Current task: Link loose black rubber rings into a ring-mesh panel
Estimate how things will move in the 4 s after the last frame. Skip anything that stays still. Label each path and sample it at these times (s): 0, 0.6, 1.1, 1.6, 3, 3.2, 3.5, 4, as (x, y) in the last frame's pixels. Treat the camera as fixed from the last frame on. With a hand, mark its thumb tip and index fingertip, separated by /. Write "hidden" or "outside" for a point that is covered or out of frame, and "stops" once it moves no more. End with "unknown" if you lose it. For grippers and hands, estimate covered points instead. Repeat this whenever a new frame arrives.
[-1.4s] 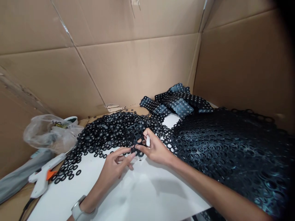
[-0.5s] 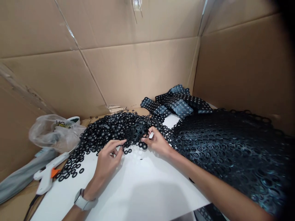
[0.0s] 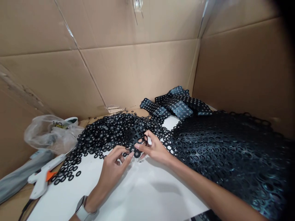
white pen tool: (149, 141) (151, 139) (149, 141) (149, 141) (149, 142) (152, 137) (151, 131) (164, 115)
black rubber mesh piece with open holes: (136, 139) (138, 136) (134, 138) (134, 135) (134, 134) (136, 135) (137, 134) (150, 125)
left hand: (132, 152)/(130, 154) (129, 152)/(131, 146) (114, 143)/(118, 145) (133, 153)/(132, 147) (117, 144)/(119, 144) (108, 140)/(108, 139) (113, 144)/(115, 143) (112, 143)/(114, 141)
right hand: (135, 146)/(145, 141) (135, 153)/(145, 140) (136, 151)/(145, 140) (134, 151)/(145, 141) (140, 149)/(146, 142) (146, 141)/(150, 136) (147, 133)/(148, 128) (160, 115)/(163, 111)

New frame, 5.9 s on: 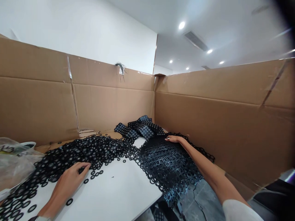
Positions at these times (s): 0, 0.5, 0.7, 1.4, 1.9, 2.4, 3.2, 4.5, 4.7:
white pen tool: (167, 139) (166, 130) (156, 127) (126, 127) (126, 117) (133, 96) (123, 162) (121, 161) (120, 161)
black rubber ring sheet with grey dots: (126, 131) (126, 131) (126, 131) (123, 134) (123, 129) (126, 116) (121, 193) (114, 202) (114, 202)
left hand: (88, 166)/(90, 166) (90, 168)/(93, 167) (83, 166)/(86, 164) (55, 170)/(56, 172) (48, 167)/(54, 171) (58, 165)/(62, 169) (72, 163)/(75, 171) (93, 170)/(95, 180) (98, 172)/(99, 182)
right hand: (165, 139)/(165, 136) (163, 135)/(164, 132) (153, 132)/(154, 128) (122, 131)/(124, 128) (122, 122)/(124, 119) (126, 102)/(130, 99) (105, 180)/(115, 172) (115, 167)/(118, 164) (115, 166)/(119, 164)

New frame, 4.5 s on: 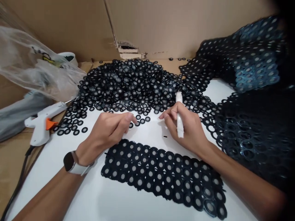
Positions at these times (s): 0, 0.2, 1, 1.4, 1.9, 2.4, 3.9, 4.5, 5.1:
white pen tool: (180, 117) (179, 116) (160, 148) (160, 149) (161, 150) (160, 143) (171, 154) (156, 143) (181, 133)
black rubber ring sheet with grey dots: (164, 176) (164, 176) (160, 176) (154, 171) (153, 169) (152, 169) (162, 170) (161, 168) (162, 166)
left hand: (130, 115)/(136, 125) (139, 123)/(140, 129) (129, 108)/(142, 126) (137, 116)/(142, 126) (137, 122)/(139, 128) (130, 120)/(124, 134) (130, 124)/(126, 134) (132, 118)/(126, 132) (134, 122)/(116, 133)
right hand: (166, 119)/(176, 122) (167, 118)/(177, 121) (146, 154)/(156, 152) (146, 152)/(155, 153) (148, 152)/(153, 154) (150, 151)/(155, 150) (156, 144)/(139, 144) (147, 145)/(136, 139) (170, 133)/(173, 142)

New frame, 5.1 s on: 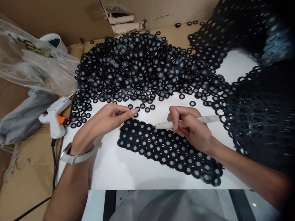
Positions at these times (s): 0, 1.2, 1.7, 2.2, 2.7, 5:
white pen tool: (187, 122) (195, 130) (183, 135) (176, 141) (175, 123) (168, 126)
black rubber ring sheet with grey dots: (168, 150) (166, 149) (164, 146) (162, 144) (164, 146) (168, 150)
left hand: (138, 113)/(123, 124) (149, 129)/(146, 127) (146, 126)/(142, 126) (145, 126)/(142, 128) (148, 132)/(146, 130) (107, 75)/(113, 95)
right hand: (176, 122)/(179, 131) (179, 128)/(179, 141) (172, 132)/(173, 144) (169, 137)/(172, 150) (164, 119)/(155, 119) (160, 132)/(156, 129)

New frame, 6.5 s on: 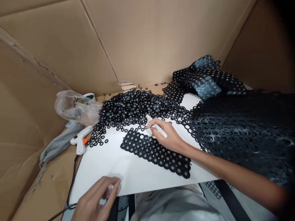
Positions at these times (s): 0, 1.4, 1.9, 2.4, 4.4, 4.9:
white pen tool: (157, 127) (181, 163) (153, 167) (148, 168) (150, 158) (150, 158)
black rubber ring sheet with grey dots: (156, 153) (148, 158) (150, 158) (148, 157) (152, 159) (152, 161)
left hand: (118, 184)/(121, 180) (122, 167)/(121, 165) (129, 158)/(123, 164) (128, 157)/(123, 165) unknown
right hand: (154, 129)/(149, 130) (172, 164)/(168, 166) (145, 162)/(143, 162) (144, 166)/(139, 166) (144, 161)/(140, 160) (144, 161)/(142, 161)

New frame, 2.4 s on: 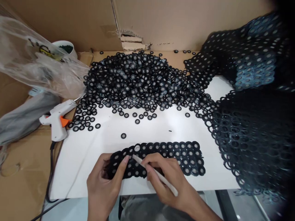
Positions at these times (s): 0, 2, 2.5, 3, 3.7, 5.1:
white pen tool: (156, 175) (159, 162) (161, 163) (161, 164) (160, 190) (164, 178)
black rubber ring sheet with grey dots: (156, 158) (162, 163) (163, 167) (162, 167) (159, 165) (159, 163)
small black rubber ring: (131, 158) hidden hidden outside stops
right hand: (150, 170)/(143, 169) (151, 165)/(147, 163) (151, 166)/(149, 165) (151, 166)/(148, 165) (152, 186)/(147, 186) (157, 169)/(150, 172)

